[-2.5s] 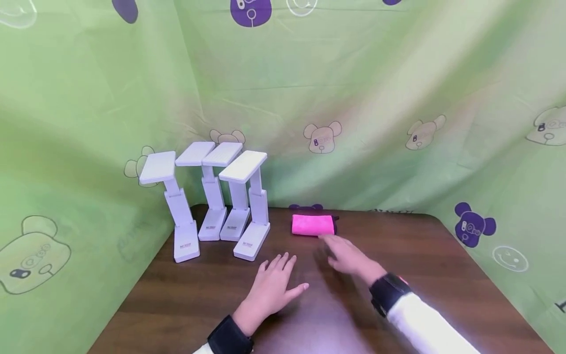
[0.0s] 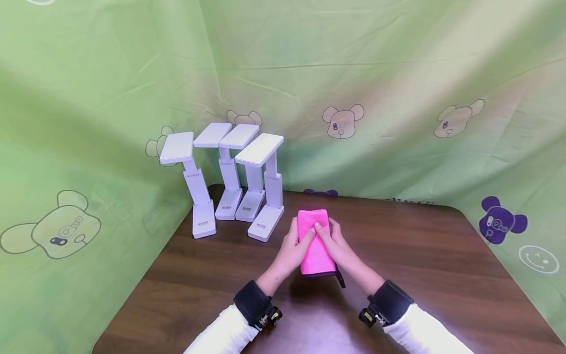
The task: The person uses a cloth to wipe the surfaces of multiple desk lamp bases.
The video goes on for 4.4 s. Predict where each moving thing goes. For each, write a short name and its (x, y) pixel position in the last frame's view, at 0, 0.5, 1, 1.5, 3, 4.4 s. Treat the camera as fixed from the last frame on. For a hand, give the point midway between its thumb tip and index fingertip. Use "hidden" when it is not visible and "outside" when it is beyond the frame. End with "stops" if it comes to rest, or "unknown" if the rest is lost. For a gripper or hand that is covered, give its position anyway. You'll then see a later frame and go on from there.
pink and black cloth: (316, 244) (328, 246) (354, 246) (354, 250) (341, 264) (341, 257)
white folding desk lamp: (273, 188) (273, 188) (275, 188) (313, 204) (328, 212) (328, 212)
left hand: (312, 225) (295, 231) (271, 241) (310, 258) (319, 285) (314, 287)
right hand: (323, 224) (334, 228) (361, 229) (355, 234) (329, 252) (334, 259)

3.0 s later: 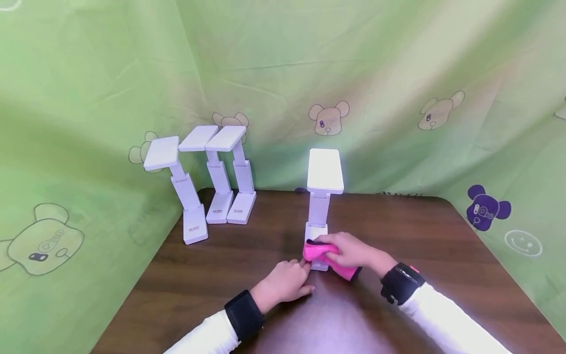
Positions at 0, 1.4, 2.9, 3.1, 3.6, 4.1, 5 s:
pink and black cloth: (333, 261) (332, 253) (309, 236) (310, 236) (319, 265) (313, 237) (312, 255)
right hand: (320, 250) (326, 257) (312, 238) (312, 240) (316, 264) (319, 239) (315, 255)

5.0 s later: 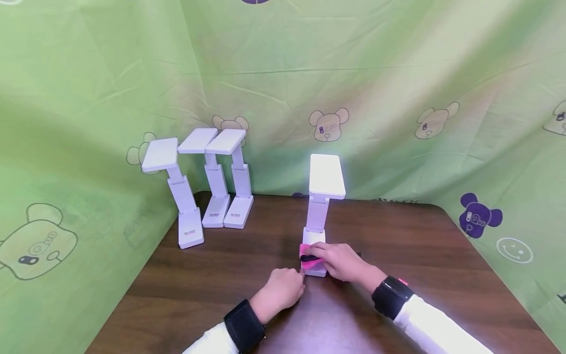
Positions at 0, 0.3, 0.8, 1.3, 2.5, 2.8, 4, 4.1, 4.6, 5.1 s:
pink and black cloth: (311, 260) (318, 267) (304, 238) (318, 265) (338, 240) (334, 241) (356, 285) (359, 289) (339, 240) (338, 256)
left hand: (303, 289) (301, 293) (306, 287) (303, 291) (316, 266) stops
right hand: (314, 260) (315, 266) (307, 238) (314, 263) (340, 226) (336, 227) (342, 274) (344, 275) (338, 228) (335, 244)

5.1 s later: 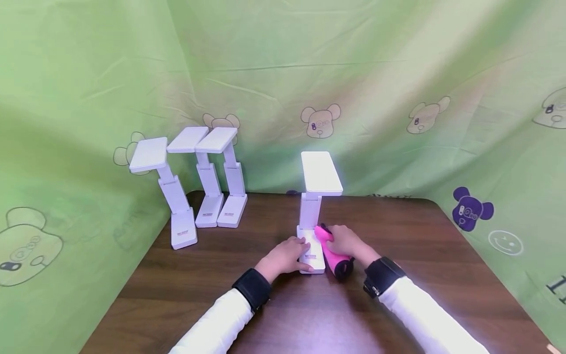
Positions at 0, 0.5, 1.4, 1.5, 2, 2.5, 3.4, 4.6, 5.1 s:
pink and black cloth: (333, 254) (350, 278) (328, 242) (330, 246) (353, 280) (332, 241) (357, 288) (364, 289) (302, 285)
right hand: (329, 242) (337, 267) (330, 226) (330, 230) (339, 265) (334, 228) (337, 278) (347, 279) (300, 285)

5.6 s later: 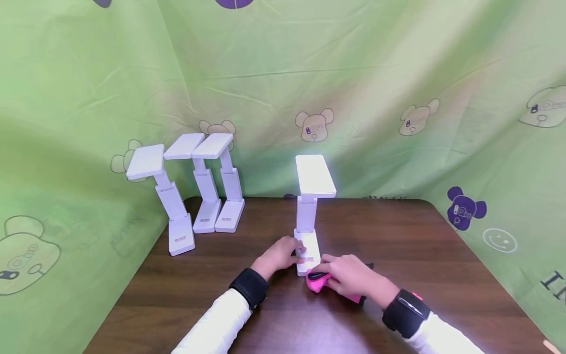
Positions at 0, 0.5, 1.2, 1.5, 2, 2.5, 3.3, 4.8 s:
pink and black cloth: (324, 282) (323, 289) (318, 282) (340, 277) (318, 255) (309, 254) (292, 245) (271, 275)
left hand: (305, 261) (305, 262) (305, 261) (304, 260) (316, 238) (308, 228) (287, 231) (283, 255)
right hand: (322, 281) (315, 286) (318, 282) (338, 275) (321, 239) (319, 240) (315, 236) (311, 268)

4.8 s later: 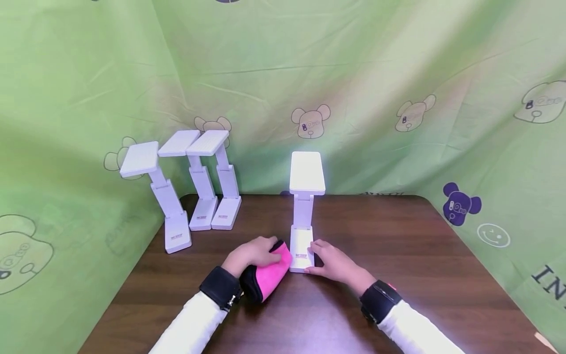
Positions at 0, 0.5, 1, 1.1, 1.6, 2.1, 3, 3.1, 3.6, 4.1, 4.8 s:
pink and black cloth: (268, 272) (281, 236) (281, 251) (281, 257) (280, 238) (283, 235) (275, 230) (275, 227) (283, 233) (279, 258) (275, 268)
left hand: (279, 252) (274, 220) (284, 236) (285, 241) (274, 226) (280, 226) (269, 223) (267, 218) (279, 226) (280, 249) (275, 257)

